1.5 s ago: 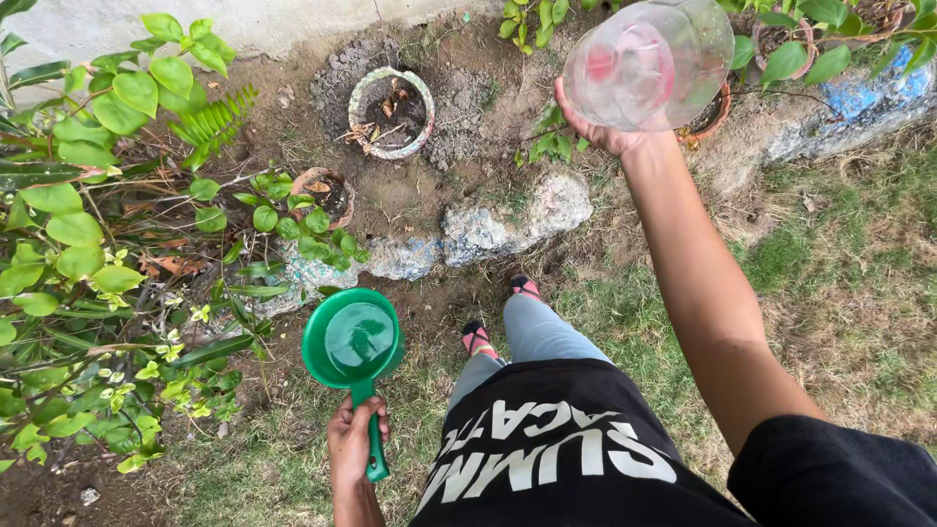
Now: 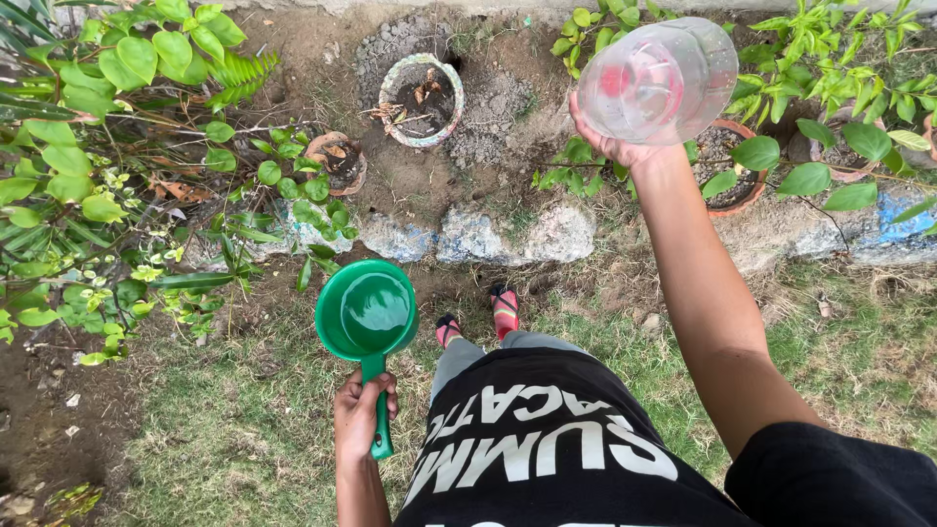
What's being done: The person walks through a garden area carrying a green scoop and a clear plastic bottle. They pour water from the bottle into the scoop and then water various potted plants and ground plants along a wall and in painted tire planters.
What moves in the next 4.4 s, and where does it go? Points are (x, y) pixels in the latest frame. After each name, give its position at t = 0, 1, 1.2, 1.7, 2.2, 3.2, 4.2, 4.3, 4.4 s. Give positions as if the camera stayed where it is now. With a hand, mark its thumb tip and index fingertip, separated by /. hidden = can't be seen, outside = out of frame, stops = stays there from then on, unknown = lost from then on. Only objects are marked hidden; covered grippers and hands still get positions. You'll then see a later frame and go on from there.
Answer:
green plastic scoop: (367, 322) (367, 346) (368, 346) (375, 339) (394, 296) (406, 162) outside outside outside
clear plastic bottle with red cap: (654, 81) (696, 31) (697, 32) (695, 35) (673, 57) (590, 136) (935, 127) outside outside
left hand: (380, 378)/(387, 377) (383, 401)/(390, 399) (383, 401)/(390, 399) (392, 395)/(399, 394) (409, 355)/(412, 355) (378, 232)/(382, 232) (875, 119)/(884, 118) outside outside
right hand: (649, 69)/(603, 75) (683, 11)/(631, 15) (683, 11)/(638, 18) (693, 10)/(642, 16) (671, 44)/(615, 54) (610, 108)/(569, 103) outside/(903, 102) outside/(921, 100) outside/(930, 96)

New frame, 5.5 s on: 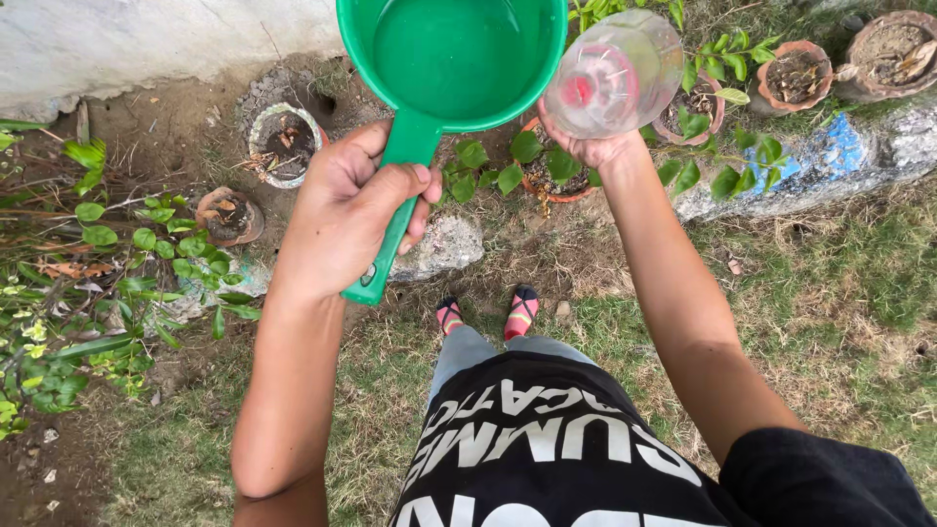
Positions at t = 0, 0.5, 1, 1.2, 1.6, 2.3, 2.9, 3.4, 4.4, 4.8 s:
green plastic scoop: (447, 62) (351, 38) outside outside outside (192, 10) (147, 39) (277, 4) (528, 18) outside
clear plastic bottle with red cap: (612, 73) (621, 56) (639, 68) (639, 87) (647, 94) (456, 38) (383, 28) (583, 5) outside outside
left hand: (419, 169)/(429, 170) (332, 148)/(343, 145) (329, 78)/(342, 67) (348, 68)/(357, 61) (335, 57)/(351, 50) (195, 102)/(202, 98) (155, 126)/(161, 121) (261, 100)/(271, 89) (546, 120)/(548, 100) (538, 92)/(536, 72)
right hand: (613, 66)/(565, 72) (619, 51)/(573, 57) (642, 60)/(592, 61) (640, 70)/(601, 69) (647, 91)/(603, 84) (469, 23)/(417, 35) outside/(340, 11) outside outside outside

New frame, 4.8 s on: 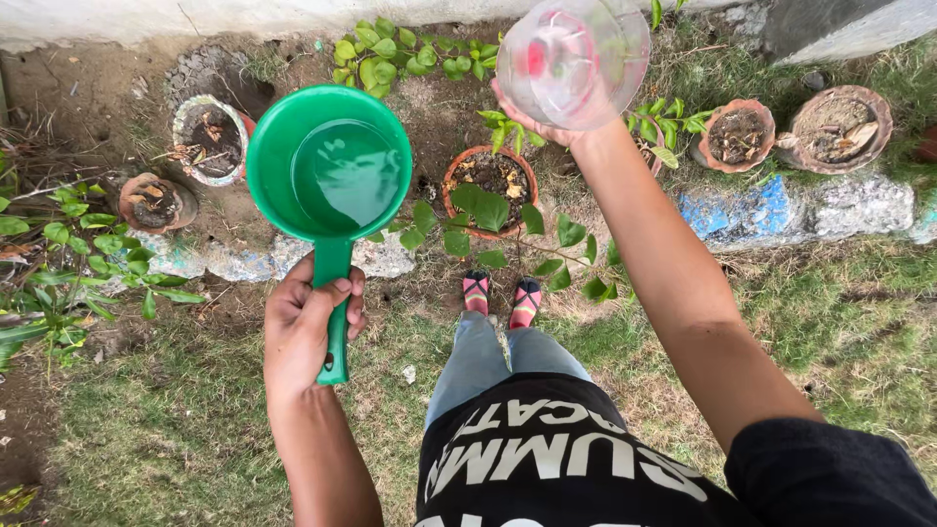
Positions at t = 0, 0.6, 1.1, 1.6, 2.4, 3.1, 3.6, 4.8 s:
green plastic scoop: (329, 179) (324, 173) (341, 178) (402, 173) (495, 170) (506, 179) (578, 207) (681, 237)
clear plastic bottle with red cap: (574, 57) (595, 75) (617, 88) (716, 133) (795, 206) (816, 178) (788, 172) (808, 193)
left hand: (342, 285)/(348, 257) (331, 277)/(339, 260) (342, 281)/(350, 262) (388, 272)/(395, 257) (455, 265)/(464, 251) (470, 278)/(476, 263) (566, 306)/(568, 286) (659, 335)/(661, 313)
right hand: (577, 33)/(526, 46) (597, 47)/(542, 58) (621, 63)/(569, 67) (716, 104)/(663, 106) (806, 174)/(755, 158) (818, 155)/(765, 143) (802, 136)/(740, 133) (822, 162)/(762, 160)

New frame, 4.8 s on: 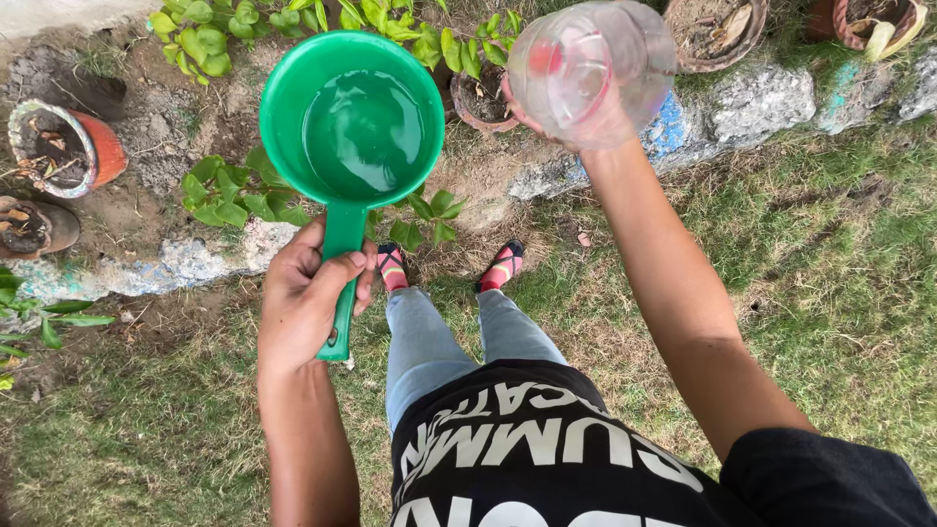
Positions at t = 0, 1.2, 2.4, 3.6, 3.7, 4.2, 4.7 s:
green plastic scoop: (351, 135) (552, 60) (636, 28) (604, 54) (609, 55) (625, 46) (621, 37)
clear plastic bottle with red cap: (590, 75) (788, 16) outside outside outside (791, 14) outside
left hand: (359, 257)/(363, 232) (538, 175)/(539, 154) (620, 143)/(623, 122) (596, 165)/(598, 150) (600, 165)/(602, 150) (611, 158)/(616, 136) (610, 150)/(612, 135)
right hand: (591, 32)/(534, 45) outside outside outside outside outside outside

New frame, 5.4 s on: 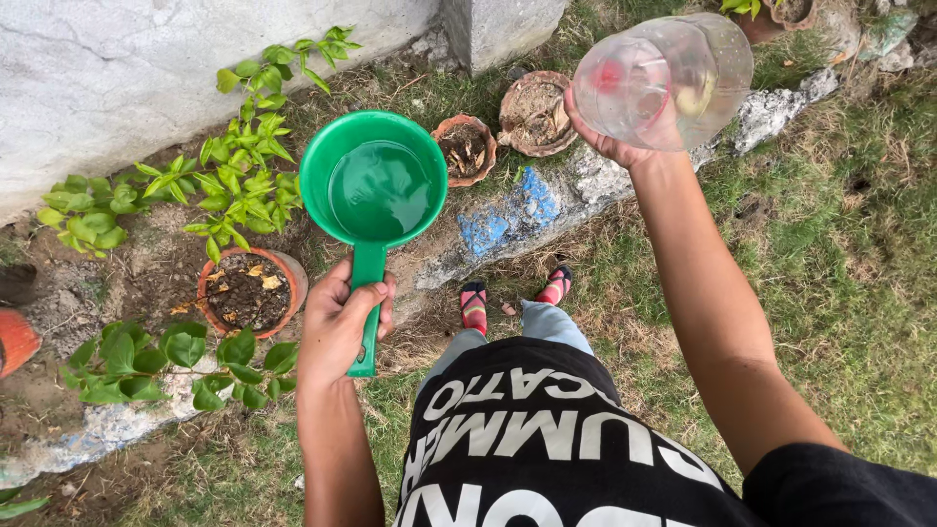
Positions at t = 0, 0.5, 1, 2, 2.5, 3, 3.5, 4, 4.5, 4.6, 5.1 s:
green plastic scoop: (373, 192) (403, 185) (420, 187) (472, 178) (620, 128) (757, 100) (763, 111) (718, 122) (738, 98) (750, 87) (831, 61)
clear plastic bottle with red cap: (660, 82) (683, 93) (691, 89) (717, 29) (766, 54) (898, 16) outside (927, 13) (909, 14) (923, 16) outside
left hand: (382, 285)/(383, 274) (401, 277)/(404, 264) (417, 280)/(421, 265) (475, 268)/(477, 253) (633, 210)/(630, 199) (766, 188)/(762, 172) (776, 192)/(771, 173) (736, 204)/(730, 187) (731, 176)/(729, 163) (739, 167)/(739, 155) (821, 132)/(821, 122)
right hand: (645, 57)/(599, 64) (679, 64)/(623, 73) (690, 60)/(636, 66) (707, 11)/(648, 14) (782, 7)/(747, 21) outside outside outside outside outside outside

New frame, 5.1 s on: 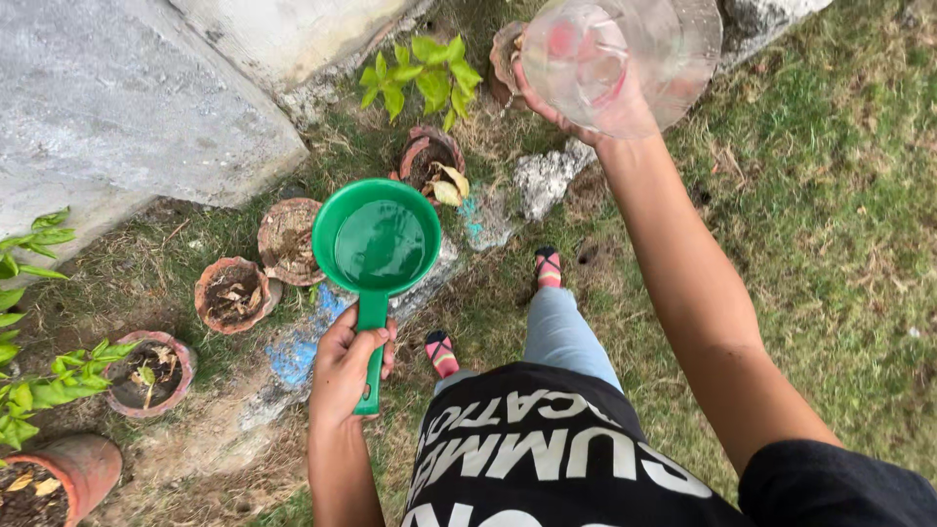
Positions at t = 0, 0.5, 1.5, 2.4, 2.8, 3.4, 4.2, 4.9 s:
green plastic scoop: (376, 249) (481, 164) outside outside outside outside outside outside
clear plastic bottle with red cap: (619, 59) outside outside outside outside outside outside outside
left hand: (381, 329)/(386, 313) (508, 245)/(503, 225) outside outside outside outside outside outside
right hand: (602, 24)/(555, 27) outside outside outside outside outside outside outside

